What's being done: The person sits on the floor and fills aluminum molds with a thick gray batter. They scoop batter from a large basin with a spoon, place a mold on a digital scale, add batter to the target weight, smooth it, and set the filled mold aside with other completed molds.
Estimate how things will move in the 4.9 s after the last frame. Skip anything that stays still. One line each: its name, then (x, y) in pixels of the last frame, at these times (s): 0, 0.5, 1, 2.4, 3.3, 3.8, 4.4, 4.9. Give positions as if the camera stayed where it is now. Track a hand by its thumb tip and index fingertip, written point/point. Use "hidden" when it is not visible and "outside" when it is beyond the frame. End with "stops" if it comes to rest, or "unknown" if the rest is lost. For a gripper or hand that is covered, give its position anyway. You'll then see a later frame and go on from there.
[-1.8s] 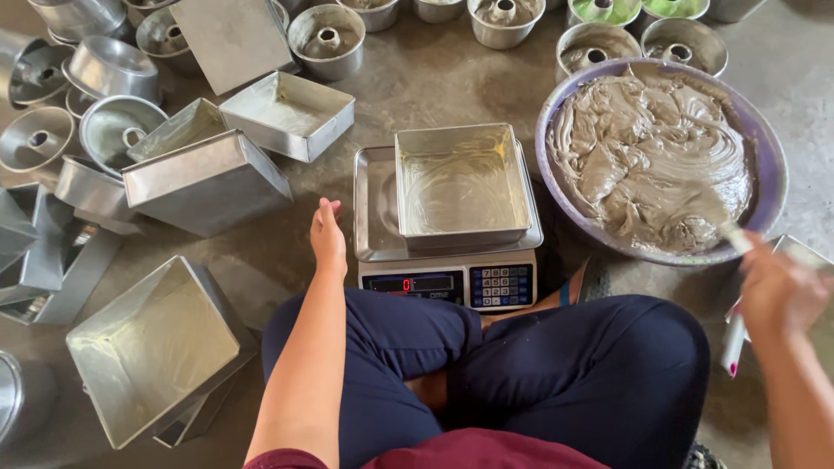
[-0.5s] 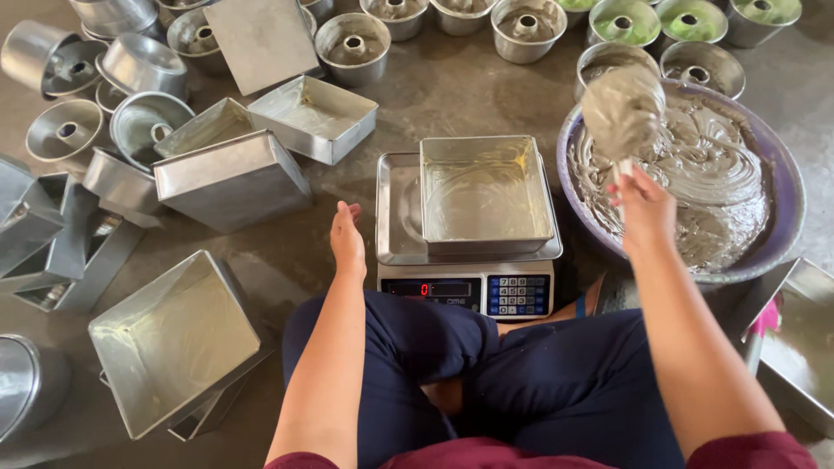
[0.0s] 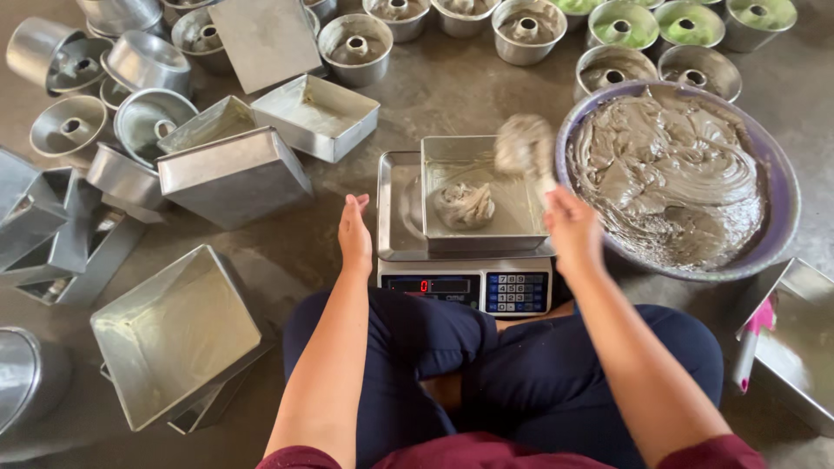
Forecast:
white plastic spoon: (533, 159) (712, 248) (733, 234) (662, 137) (727, 240) (614, 208) (506, 172) (696, 256)
left hand: (348, 197)/(367, 194) (395, 184)/(404, 176) (417, 206)/(419, 192) (404, 202)/(407, 188) (394, 203)/(397, 189) stops
right hand: (558, 197)/(555, 185) (758, 281)/(742, 268) (771, 255)/(768, 252) (658, 190)/(661, 176) (762, 245)/(755, 244) (629, 223)/(619, 228) (532, 201)/(530, 193) (732, 272)/(743, 279)

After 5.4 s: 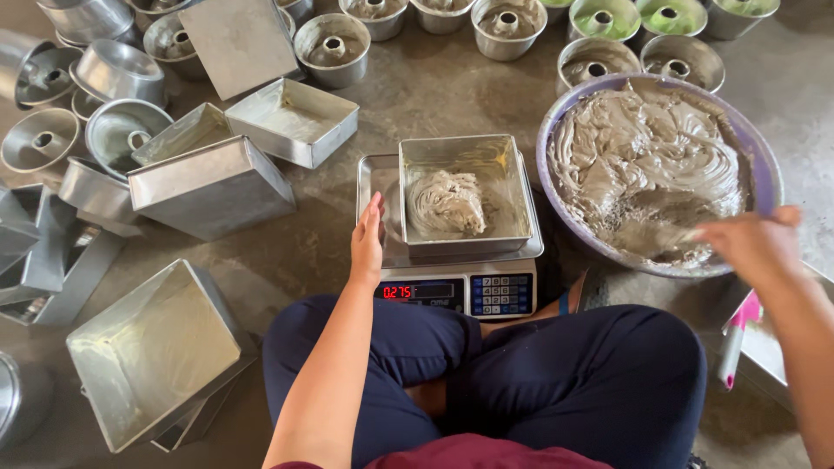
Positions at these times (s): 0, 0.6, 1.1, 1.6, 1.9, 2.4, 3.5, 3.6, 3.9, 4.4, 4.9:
white plastic spoon: (671, 237) (618, 227) (527, 153) (595, 133) (693, 246) (702, 216) (496, 179) (482, 172) (640, 114) (723, 222) (508, 207)
right hand: (705, 237)/(700, 232) (639, 240)/(645, 243) (542, 207)/(535, 210) (597, 180)/(600, 166) (740, 279)/(720, 257) (751, 245)/(730, 229) (517, 204)/(521, 192) (501, 203)/(489, 198) (637, 171)/(634, 170) (759, 277)/(751, 252) (574, 217)/(540, 206)

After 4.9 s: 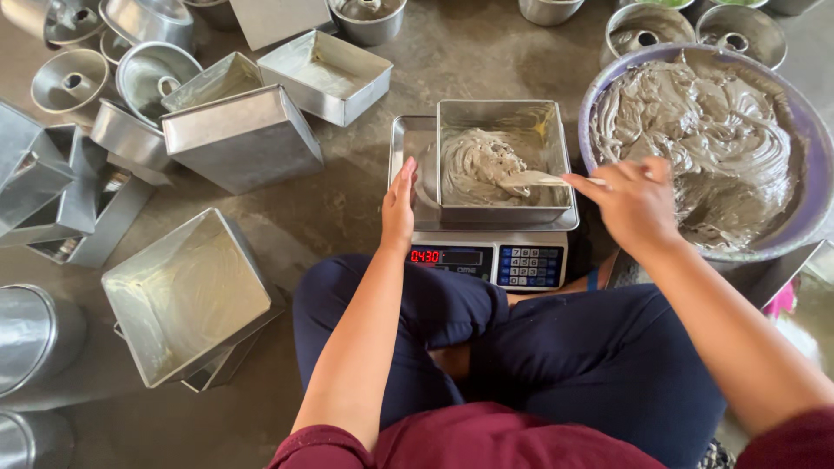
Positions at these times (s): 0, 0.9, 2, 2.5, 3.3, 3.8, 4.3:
white plastic spoon: (541, 180) (718, 109) (526, 174) (505, 180) (542, 191) (541, 176) (555, 196)
right hand: (609, 194)/(574, 180) (711, 178)/(722, 153) (555, 188)/(554, 184) (525, 180)/(523, 175) (571, 196)/(568, 188) (570, 173)/(573, 175) (576, 193)/(576, 196)

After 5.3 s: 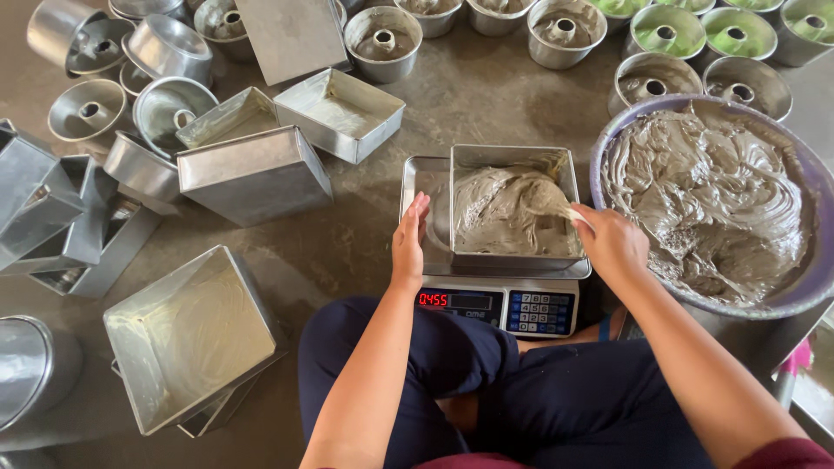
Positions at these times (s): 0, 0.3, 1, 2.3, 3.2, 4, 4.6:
white plastic spoon: (554, 205) (550, 190) (498, 234) (489, 173) (529, 233) (497, 223) (506, 177)
right hand: (574, 223)/(572, 207) (564, 197)/(569, 190) (522, 244)/(511, 223) (507, 185)/(508, 174) (566, 234)/(553, 221) (527, 224)/(522, 213) (529, 186)/(523, 174)

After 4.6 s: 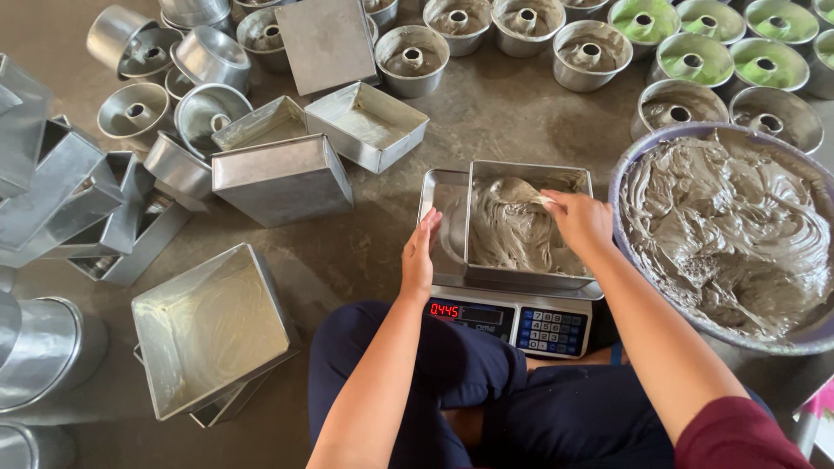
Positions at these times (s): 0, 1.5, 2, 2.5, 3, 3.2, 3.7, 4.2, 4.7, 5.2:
white plastic spoon: (523, 194) (565, 203) (578, 220) (572, 249) (583, 254) (580, 244) (689, 184) (760, 298) (749, 314) (603, 146)
left hand: (421, 223)/(433, 210) (435, 223)/(444, 210) (437, 223)/(447, 210) (438, 223)/(448, 210) (435, 225)/(445, 211) (434, 225)/(443, 213) (434, 226)/(443, 213) (435, 226)/(442, 214) (453, 232)/(450, 215) (468, 227)/(454, 220)
right hand: (545, 205)/(540, 192) (582, 213)/(584, 205) (603, 241)/(602, 228) (600, 261)/(604, 254) (601, 239)/(621, 231) (595, 226)/(618, 214) (724, 216)/(738, 199) (797, 352)/(790, 328) (782, 360)/(773, 333) (612, 201)/(610, 182)

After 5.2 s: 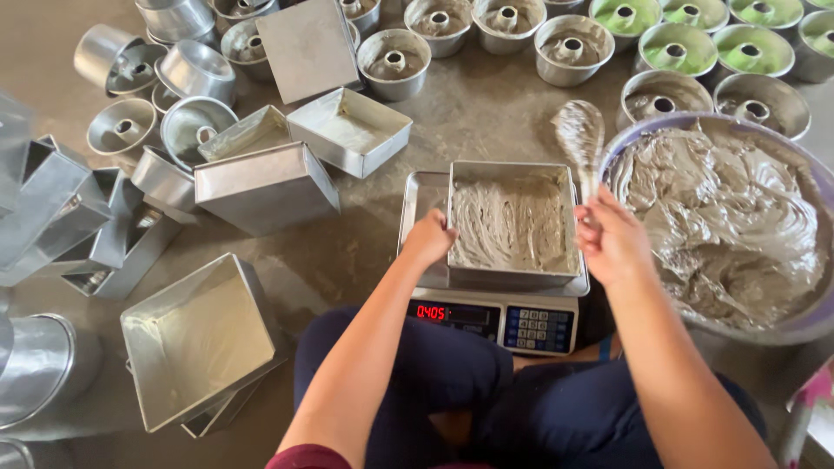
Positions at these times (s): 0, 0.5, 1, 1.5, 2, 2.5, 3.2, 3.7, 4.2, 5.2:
white plastic spoon: (582, 150) (597, 111) (600, 124) (566, 132) (541, 145) (560, 144) (593, 212) (625, 228) (647, 236) (728, 263)
square aluminum pan: (512, 223) (495, 124) (551, 123) (562, 117) stops
square aluminum pan: (349, 130) (349, 130) (349, 130) (349, 130) (354, 134) (438, 132) (514, 224) (507, 226) stops
left hand: (455, 231)/(441, 225) (434, 134)/(422, 134) (506, 125)/(500, 122) (393, 132)/(368, 116) (340, 148)/(326, 152) (384, 162)/(381, 157) (460, 228)/(450, 219) (454, 221)/(438, 209) (535, 354)/(545, 344) (414, 248)/(409, 232)
right hand: (592, 205)/(590, 184) (595, 171)/(597, 147) (596, 182)/(600, 160) (570, 185)/(570, 160) (551, 194)/(548, 171) (563, 202)/(563, 176) (594, 269)/(596, 241) (619, 287)/(625, 257) (636, 288)/(644, 264) (760, 298)/(747, 271)

